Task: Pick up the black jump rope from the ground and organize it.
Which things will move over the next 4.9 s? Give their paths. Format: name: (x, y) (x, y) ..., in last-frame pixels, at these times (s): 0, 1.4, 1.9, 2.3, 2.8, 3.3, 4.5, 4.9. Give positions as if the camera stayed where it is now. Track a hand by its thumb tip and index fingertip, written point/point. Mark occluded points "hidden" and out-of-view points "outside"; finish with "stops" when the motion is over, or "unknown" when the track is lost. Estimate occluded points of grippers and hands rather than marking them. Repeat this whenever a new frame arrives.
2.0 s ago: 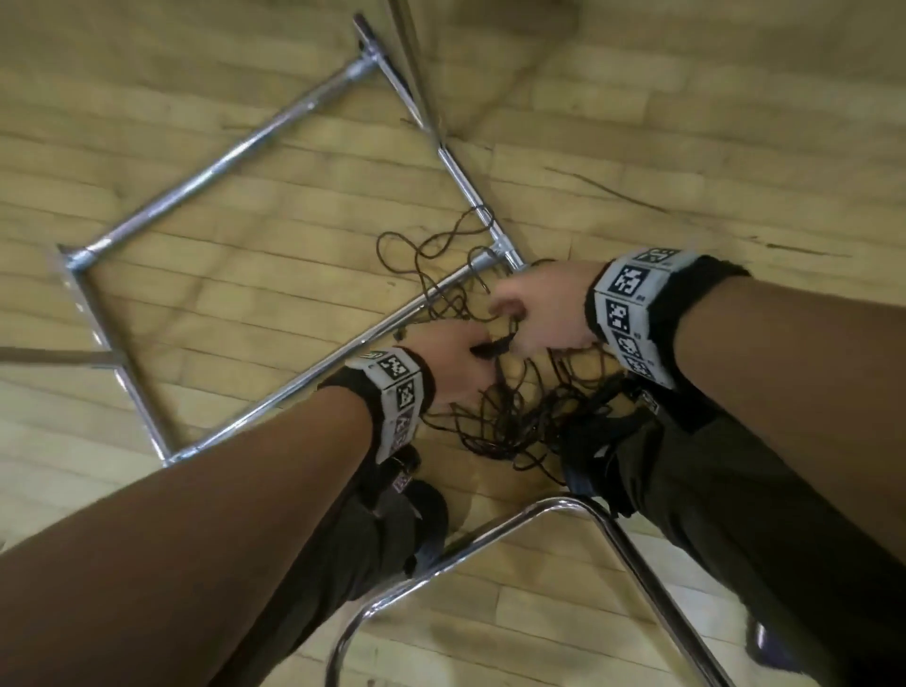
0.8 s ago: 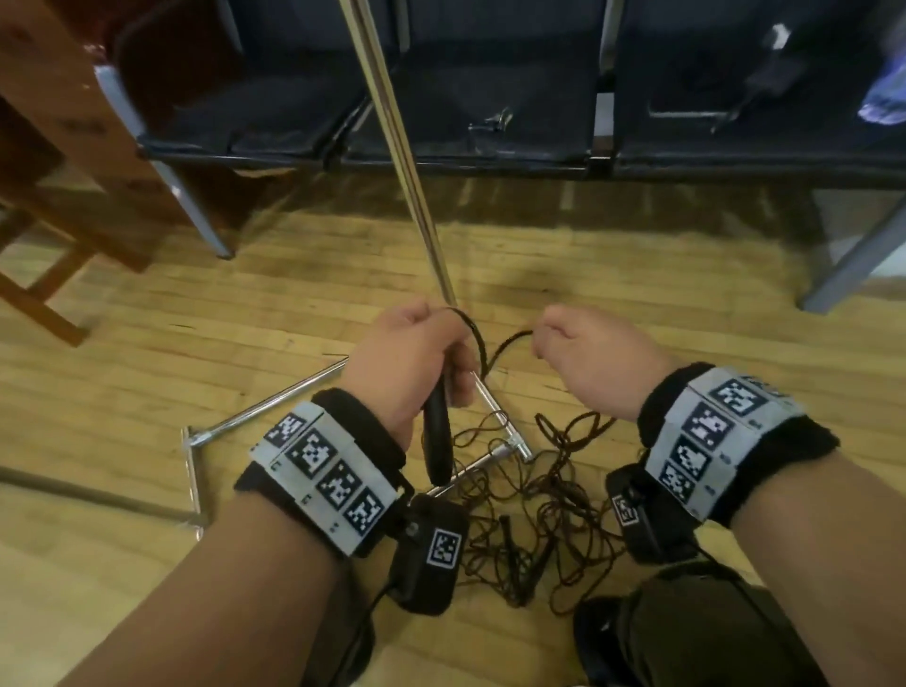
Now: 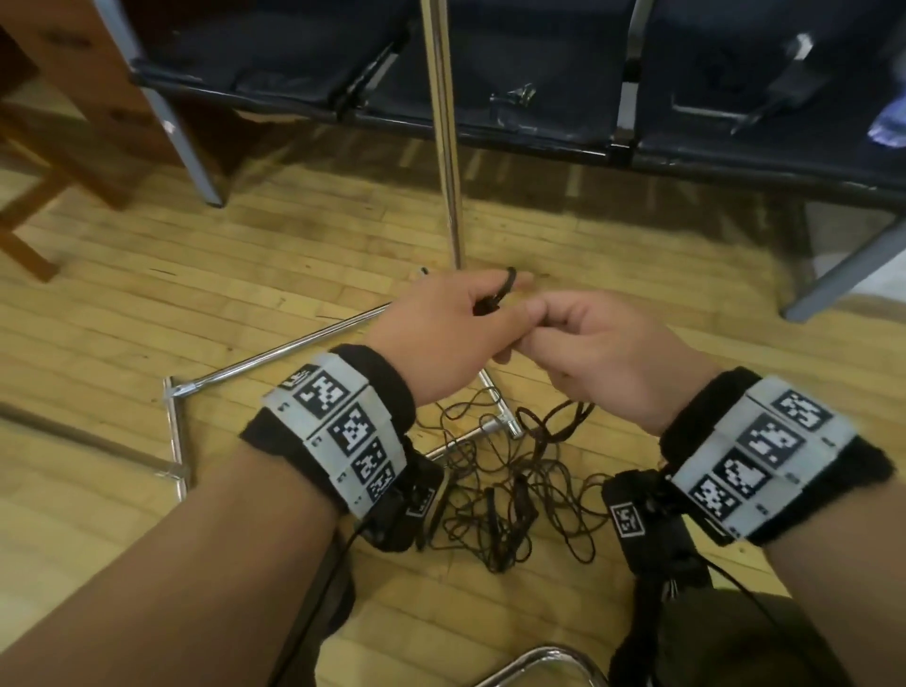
black jump rope with thick handles: (517, 340) (551, 373) (551, 350) (535, 339) (491, 367) (503, 369) (521, 341) (517, 368)
left hand: (533, 296)/(539, 282) (513, 340)/(506, 328) (510, 267)/(511, 287) (409, 181)/(396, 211) (444, 227)/(449, 256) (461, 253)/(453, 258) (489, 276)/(498, 281) (524, 304)/(520, 318)
right hand: (519, 333)/(500, 348) (557, 305)/(555, 330) (554, 338)/(557, 347) (576, 364)/(582, 389) (503, 412)/(498, 403) (497, 359)/(498, 398) (563, 330)/(546, 356) (524, 352)/(518, 374)

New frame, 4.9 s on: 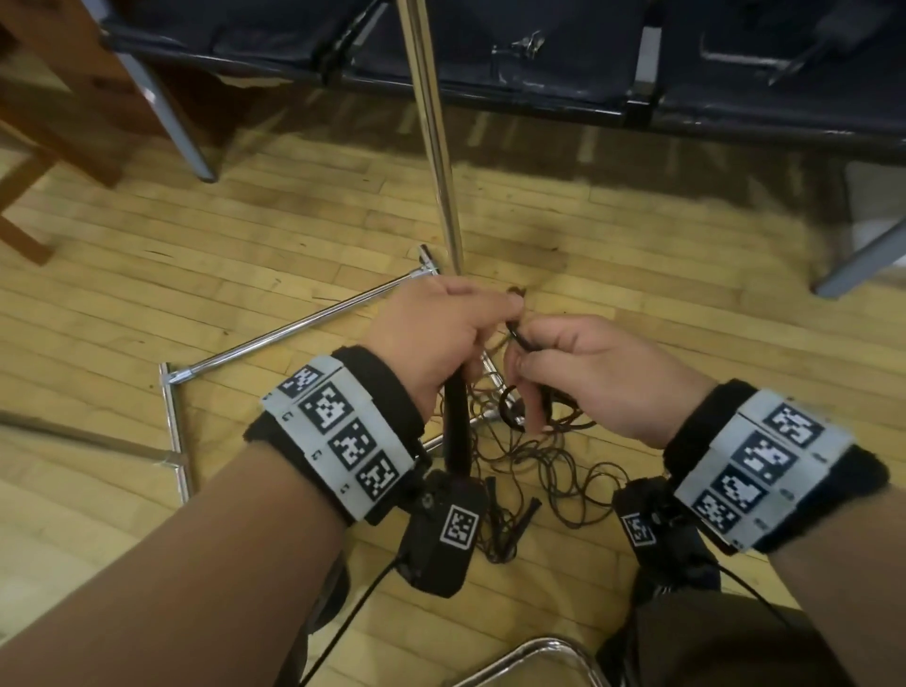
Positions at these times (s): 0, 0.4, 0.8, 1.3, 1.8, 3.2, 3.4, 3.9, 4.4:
black jump rope with thick handles: (507, 375) (484, 312) (478, 352) (506, 376) (493, 309) (512, 365) (529, 381) (538, 360) (487, 361)
left hand: (516, 300)/(511, 317) (396, 179)/(402, 192) (434, 265)/(442, 229) (515, 295)/(493, 327) (357, 175)/(371, 188) (406, 271)/(407, 210) (514, 331)/(529, 255) (471, 242)/(478, 242) (392, 274)/(381, 206)
right hand: (514, 357)/(507, 383) (554, 413)/(546, 425) (538, 339)/(550, 382) (526, 353)/(541, 380) (587, 395)/(594, 411) (562, 302)/(560, 337) (539, 309)/(539, 348) (558, 338)/(566, 367) (569, 327)/(571, 358)

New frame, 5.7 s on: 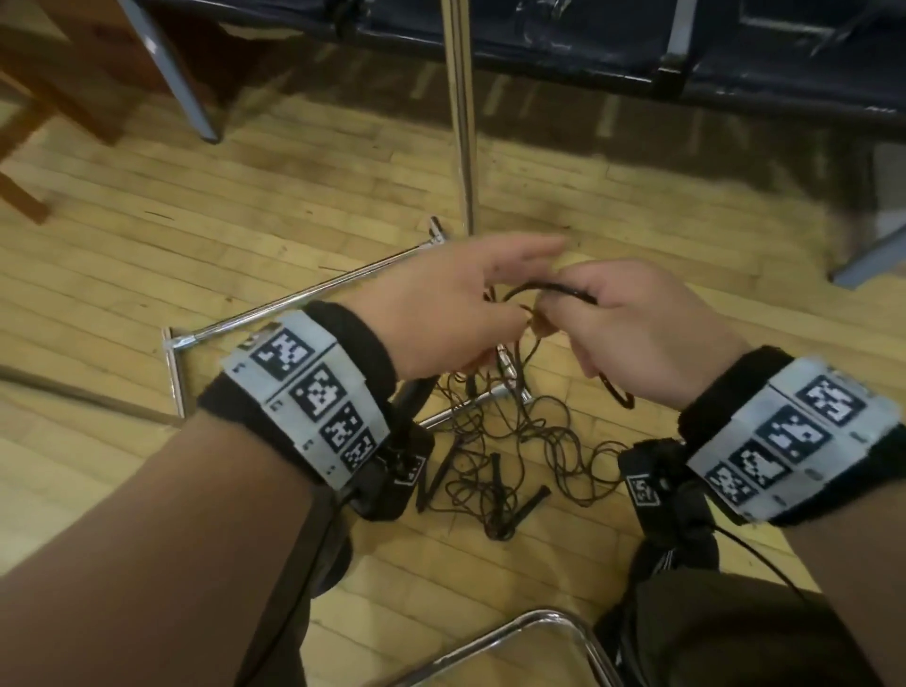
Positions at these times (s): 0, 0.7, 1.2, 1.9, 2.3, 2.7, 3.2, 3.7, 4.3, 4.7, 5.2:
black jump rope with thick handles: (512, 340) (481, 286) (503, 333) (506, 340) (559, 341) (560, 342) (535, 339) (546, 266) (534, 326) (565, 311) (558, 358)
left hand: (520, 319)/(575, 242) (415, 189)/(396, 127) (534, 233)/(539, 250) (491, 308)/(512, 294) (614, 354)/(596, 324) (588, 348)/(618, 300) (541, 318)/(574, 314) (470, 213)/(497, 199) (557, 227)/(589, 198) (537, 213)/(564, 189) (580, 392)/(544, 351)
right hand: (537, 289)/(536, 332) (601, 321)/(604, 357) (590, 313)/(575, 330) (574, 292)/(563, 346) (627, 231)/(601, 282) (607, 320)/(612, 221) (557, 352)/(546, 359) (640, 365)/(650, 293) (541, 305)/(522, 340) (569, 275)/(542, 329) (560, 323)/(548, 347)

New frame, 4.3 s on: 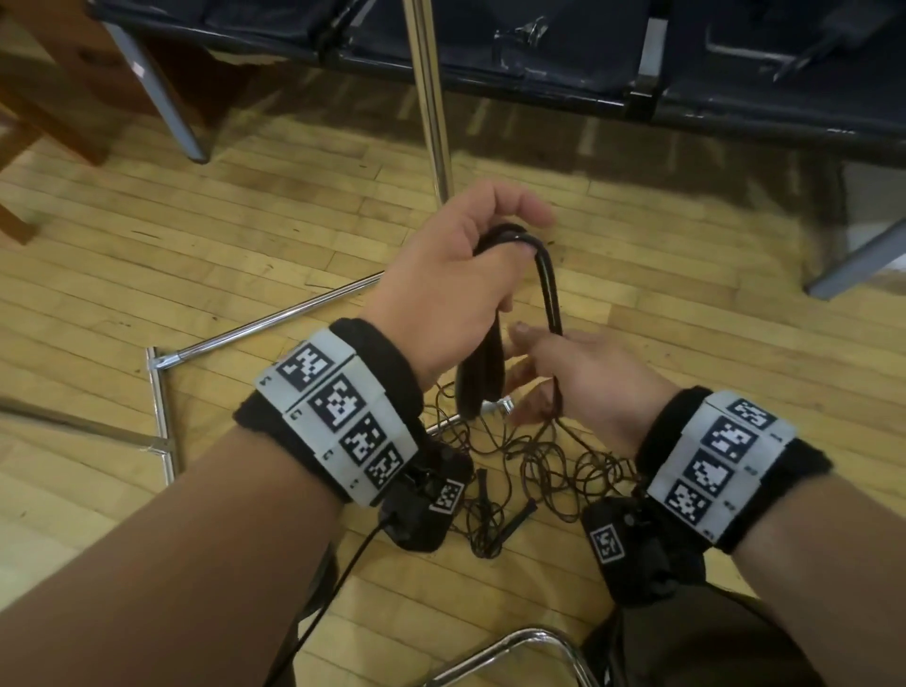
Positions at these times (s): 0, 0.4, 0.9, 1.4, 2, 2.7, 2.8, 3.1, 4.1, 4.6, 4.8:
black jump rope with thick handles: (503, 347) (533, 331) (528, 377) (543, 388) (562, 380) (518, 363) (523, 372) (554, 402) (527, 400) (566, 337) (501, 292)
left hand: (519, 252)/(548, 224) (502, 238)/(527, 215) (548, 411)/(515, 371) (529, 421)/(520, 391) (554, 414)/(541, 389) (493, 378)/(489, 361) (497, 385)/(500, 371) (522, 406)/(521, 406) (496, 405)/(507, 381) (570, 379)/(565, 371) (506, 327)/(494, 326)
right hand: (511, 325)/(494, 359) (537, 296)/(514, 348) (531, 342)/(520, 366) (540, 361)/(535, 381) (564, 338)/(560, 338) (515, 378)/(536, 393) (520, 380)/(546, 393) (534, 382)/(551, 375) (509, 379)/(534, 387) (567, 305)/(565, 342) (531, 330)/(541, 382)

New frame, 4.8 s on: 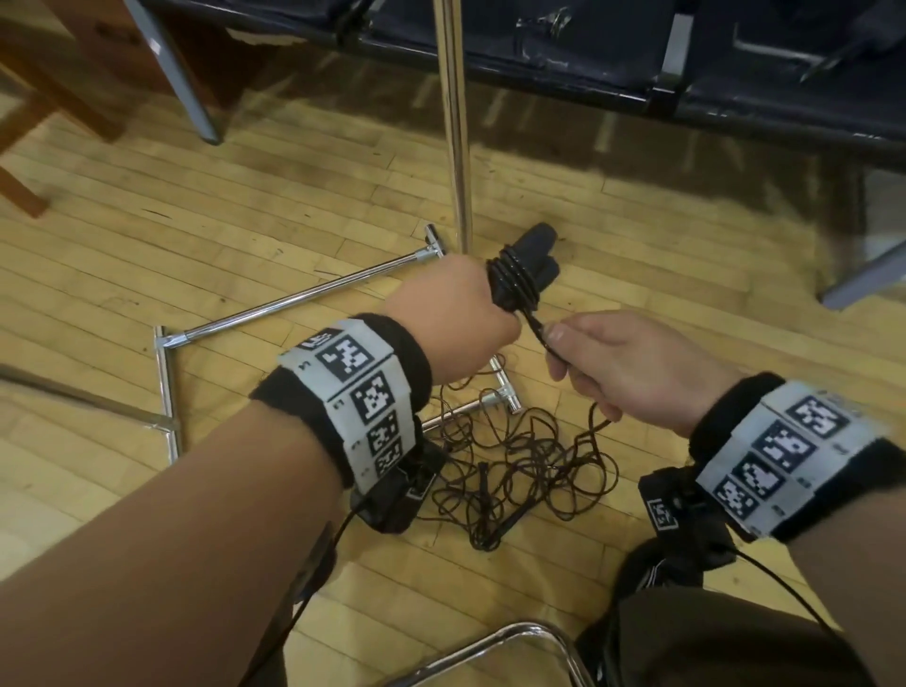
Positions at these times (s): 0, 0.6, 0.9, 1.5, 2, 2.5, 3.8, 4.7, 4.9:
black jump rope with thick handles: (517, 283) (521, 354) (520, 390) (561, 407) (539, 288) (533, 324) (576, 280) (515, 378) (569, 430)
left hand: (519, 319)/(507, 317) (486, 370)/(478, 369) (495, 399)/(485, 395) (545, 437)/(537, 430) (548, 343)/(529, 343) (515, 321)/(511, 309) (569, 338)/(561, 329) (496, 392)/(491, 376) (527, 454)/(534, 429)
right hand: (546, 322)/(553, 376) (517, 383)/(524, 382) (506, 397)/(527, 380) (551, 342)/(551, 351) (559, 306)/(535, 329) (529, 283)/(521, 353) (601, 253)/(543, 285) (517, 401)/(521, 408) (547, 382)/(562, 384)

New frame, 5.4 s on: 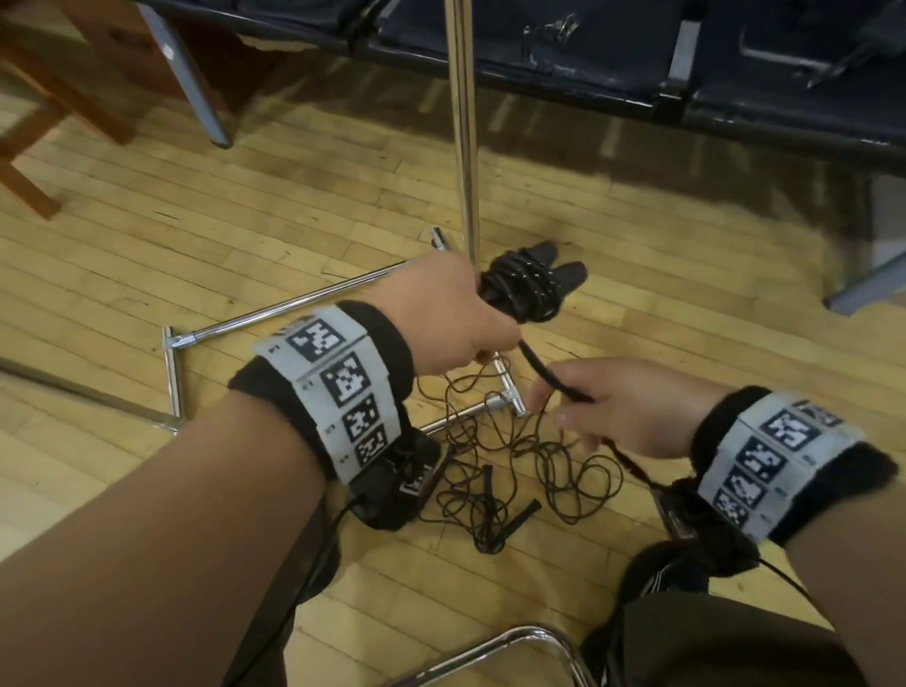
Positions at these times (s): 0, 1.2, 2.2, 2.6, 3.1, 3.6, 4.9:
black jump rope with thick handles: (522, 288) (561, 332) (526, 293) (534, 293) (562, 392) (516, 358) (551, 399)
left hand: (512, 333)/(494, 324) (527, 301)/(514, 290) (539, 289)/(531, 283) (557, 238)/(544, 276) (598, 404)/(590, 392) (512, 370)/(511, 361) (545, 419)/(535, 392)
right hand: (537, 410)/(521, 411) (577, 283)/(568, 321) (571, 302)/(563, 324) (548, 342)/(548, 375) (582, 340)/(583, 363) (539, 363)/(565, 392) (551, 369)/(569, 386)

